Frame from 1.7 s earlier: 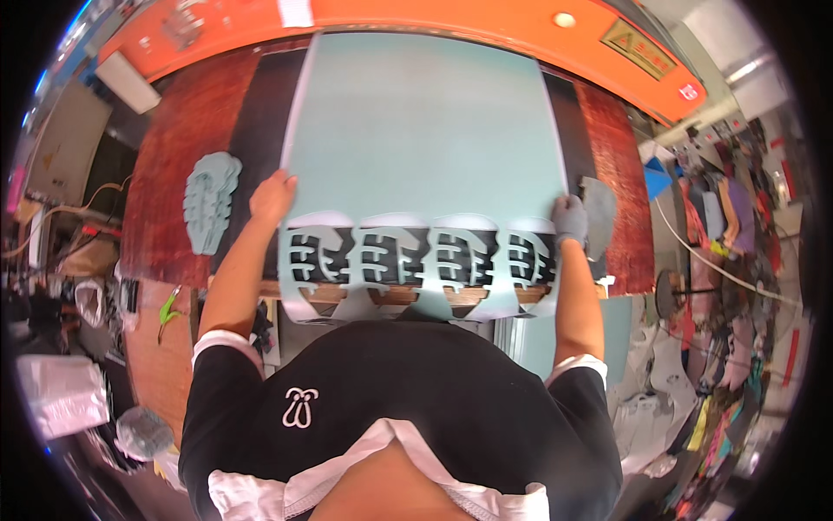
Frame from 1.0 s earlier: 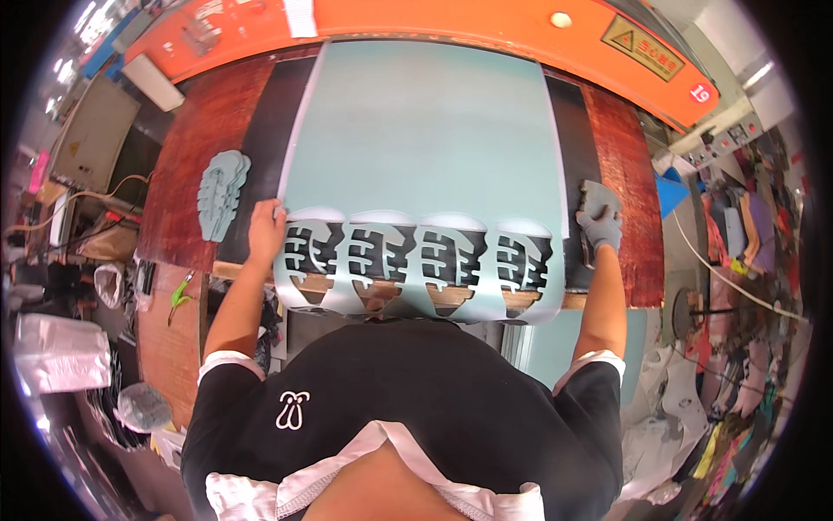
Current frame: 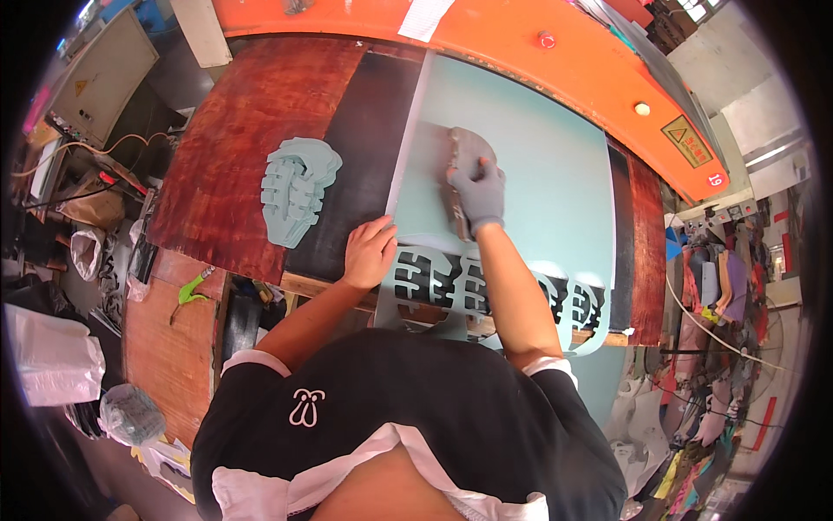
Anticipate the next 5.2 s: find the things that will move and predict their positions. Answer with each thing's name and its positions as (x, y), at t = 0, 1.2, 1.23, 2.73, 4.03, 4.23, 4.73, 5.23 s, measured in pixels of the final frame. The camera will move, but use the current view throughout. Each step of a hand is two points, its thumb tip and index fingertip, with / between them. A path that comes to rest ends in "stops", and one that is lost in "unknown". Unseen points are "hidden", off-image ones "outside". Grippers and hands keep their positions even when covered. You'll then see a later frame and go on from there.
grey metal cutting die: (469, 176) (450, 172) (450, 174) (465, 166) (463, 155) (463, 153) (457, 144) (449, 180)
large teal material sheet: (508, 202) (508, 202) (508, 202) (518, 220) (512, 219) (524, 216) (518, 174) (511, 191)
red wooden sliding table with black mat: (456, 182) (456, 182) (456, 182) (469, 200) (479, 212) (481, 213) (479, 173) (473, 188)
left hand: (393, 242)/(394, 229) (429, 134)/(435, 130) (429, 134)/(435, 130) (377, 241)/(364, 252) (388, 199)/(376, 208) (387, 213)/(375, 227) (392, 236)/(380, 249) (397, 220)/(399, 204)
right hand: (452, 174)/(482, 162) (442, 232)/(466, 197) (442, 232)/(466, 197) (572, 278)/(583, 271) (612, 263)/(608, 268) (622, 275)/(615, 281) (620, 286)/(612, 293) (467, 198)/(492, 176)

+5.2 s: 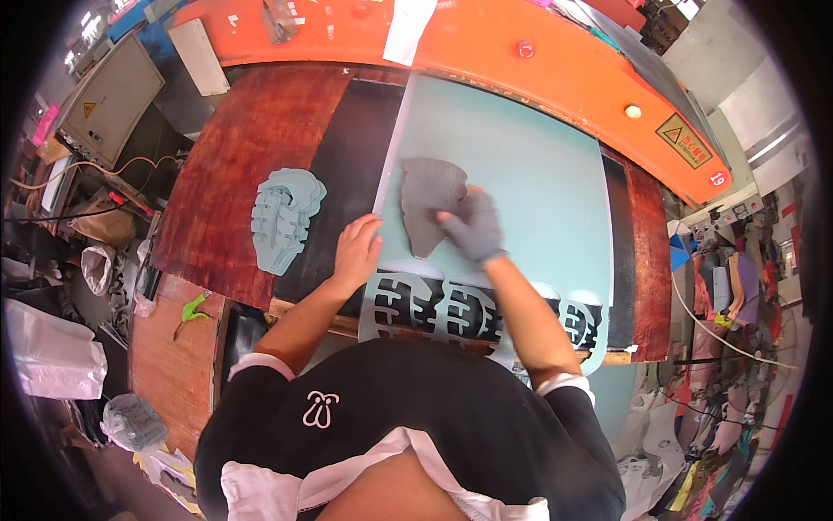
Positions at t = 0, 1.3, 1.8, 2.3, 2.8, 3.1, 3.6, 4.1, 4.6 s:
grey metal cutting die: (429, 201) (492, 204) (491, 208) (489, 211) (494, 204) (529, 213) hidden hidden hidden
large teal material sheet: (498, 215) (498, 215) (498, 215) (498, 215) (507, 224) (544, 253) (503, 238) (495, 264) (497, 249)
red wooden sliding table with black mat: (456, 208) (456, 208) (456, 208) (456, 208) (477, 220) (517, 246) (490, 238) (480, 262) (485, 247)
right hand: (445, 218)/(472, 193) (467, 214)/(496, 191) (466, 219)/(495, 196) (535, 253)/(543, 245) (556, 321)/(565, 321) (580, 325)/(588, 325) (608, 245)/(603, 243) (597, 276)/(596, 278) (593, 272)/(591, 277)

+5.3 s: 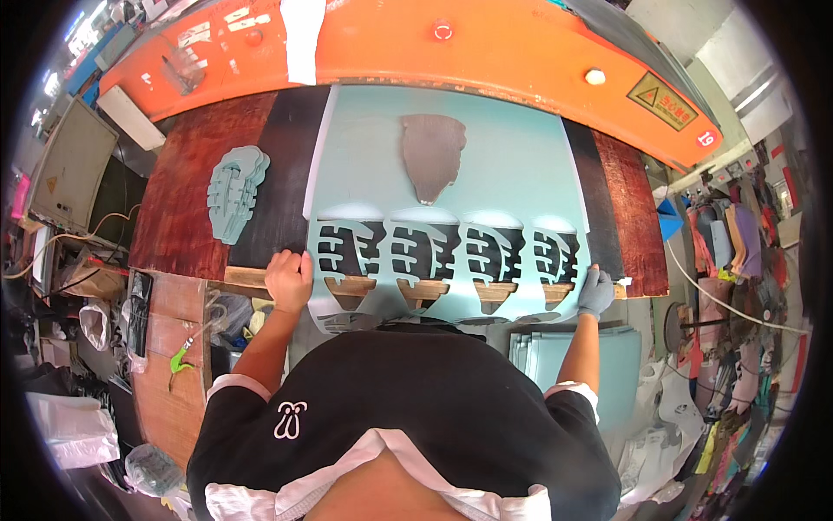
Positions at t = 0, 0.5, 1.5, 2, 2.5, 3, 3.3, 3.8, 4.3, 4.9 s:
grey metal cutting die: (431, 155) (434, 204) (489, 200) (487, 197) (483, 197) (487, 200) (487, 200) (468, 181) hidden hidden
large teal material sheet: (445, 193) (445, 198) (445, 198) (445, 198) (445, 198) (445, 198) (445, 198) (437, 224) (416, 201) (420, 184)
red wooden sliding table with black mat: (416, 195) (425, 205) (425, 205) (425, 205) (425, 205) (425, 205) (425, 205) (429, 231) (433, 198) (449, 181)
left hand: (307, 255)/(300, 271) (315, 298)/(307, 297) (391, 247)/(389, 224) unknown
right hand: (594, 266)/(591, 274) (411, 223)/(440, 192) (468, 223)/(491, 194) (463, 219)/(486, 190) (461, 221)/(483, 192) (510, 237)/(535, 219) (567, 305)/(581, 303) (548, 273)/(561, 270) (539, 168)/(534, 170) (523, 184)/(523, 195)

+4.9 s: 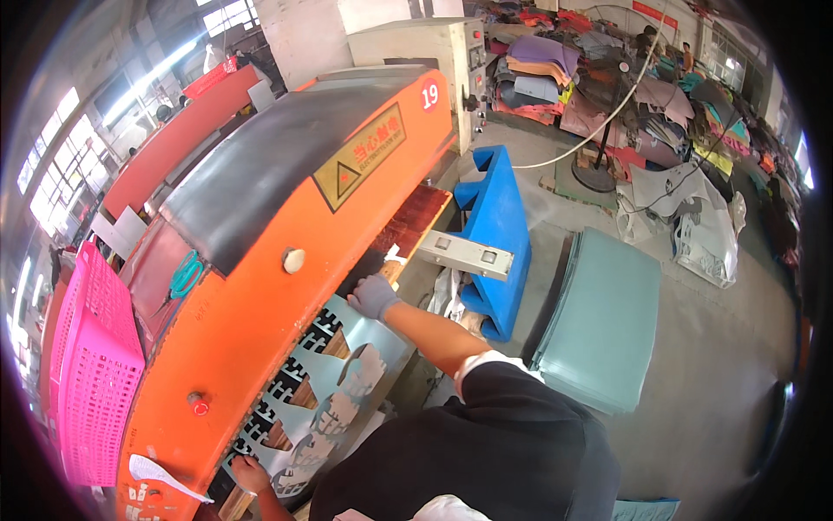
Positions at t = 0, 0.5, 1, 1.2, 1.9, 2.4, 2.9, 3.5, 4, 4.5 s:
grey metal cutting die: hidden (285, 374) (319, 367) (322, 368) (346, 374) (372, 337) (374, 339) (374, 341) (368, 335) (340, 342)
large teal material sheet: (297, 391) (329, 407) (318, 413) (323, 414) (323, 414) (323, 414) (323, 414) (323, 414) (323, 414) (326, 427)
red wooden sliding table with black mat: (312, 358) (339, 376) (326, 417) (339, 415) (339, 415) (339, 415) (339, 415) (339, 415) (339, 415) (332, 421)
left hand: (246, 456)/(247, 462) (290, 500)/(289, 504) (351, 520)/outside outside (383, 450)/(365, 437) (377, 452)/(360, 439) (376, 454)/(358, 440) (377, 452)/(359, 439) (368, 443)/(350, 431) (350, 469)/(337, 465)
right hand: (349, 298)/(363, 301) (407, 321)/(416, 323) (465, 318)/(472, 308) (369, 362)/(369, 326) (347, 386)/(340, 349) (377, 364)/(368, 325) (380, 366)/(370, 327) (400, 330)/(405, 301) (497, 335)/(503, 331) (463, 335)/(470, 333)

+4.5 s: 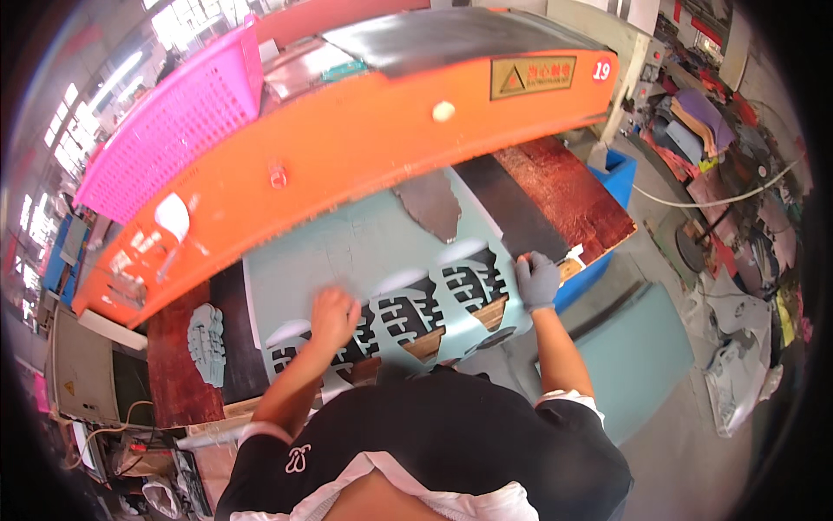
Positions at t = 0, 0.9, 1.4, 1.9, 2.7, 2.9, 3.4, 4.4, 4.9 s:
grey metal cutting die: (429, 203) hidden hidden (411, 144) (451, 196) (477, 179) (530, 193) stops
large teal material sheet: (371, 264) (380, 274) (367, 266) (345, 221) (356, 233) (356, 233) (356, 233) (353, 254) (330, 258)
red wooden sliding table with black mat: (375, 267) (383, 274) (370, 257) (368, 242) (355, 260) stops
left hand: (363, 312)/(355, 303) (324, 304)/(319, 310) (323, 299)/(317, 305) (343, 306)/(334, 309) (382, 373)/(373, 374) (380, 371)/(371, 373) (366, 366)/(357, 361) (265, 349)/(277, 347) (264, 337)/(289, 331)
right hand: (522, 259)/(527, 263) (464, 226)/(471, 230) (468, 233)/(476, 235) (501, 216)/(515, 208) (440, 221)/(456, 182) (471, 179)/(478, 167) (524, 221)/(535, 200) (492, 257)/(500, 237) (284, 345)/(276, 328)

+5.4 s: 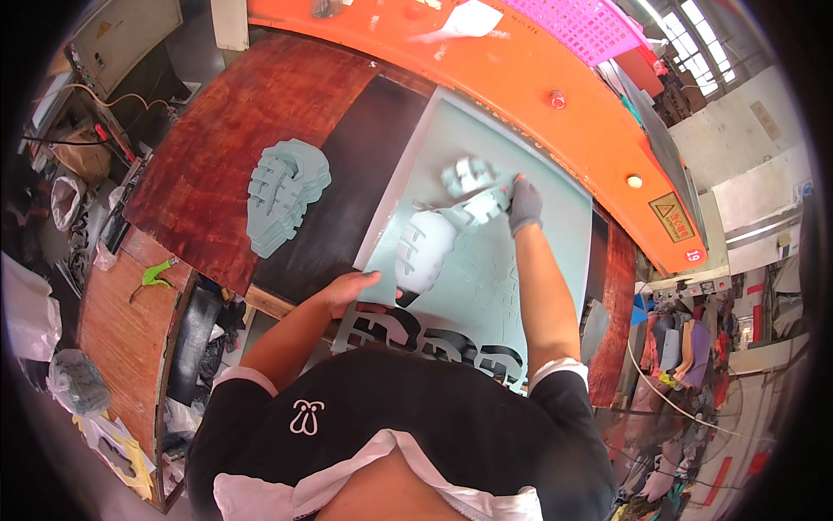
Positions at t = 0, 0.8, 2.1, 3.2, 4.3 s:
large teal material sheet: (479, 247) (497, 253) (476, 252) (502, 257) (508, 256)
teal cut-out shoe pieces: (471, 198) (491, 264) (528, 211) (530, 296) (632, 215)
left hand: (380, 271)/(395, 285) (378, 271)/(380, 271) (453, 316)/(468, 325) (481, 311)/(493, 312) (480, 319)/(486, 324)
right hand: (518, 177)/(508, 183) (482, 294)/(483, 285) (569, 194)/(560, 202) (514, 340)/(527, 313) (645, 213)/(636, 210)

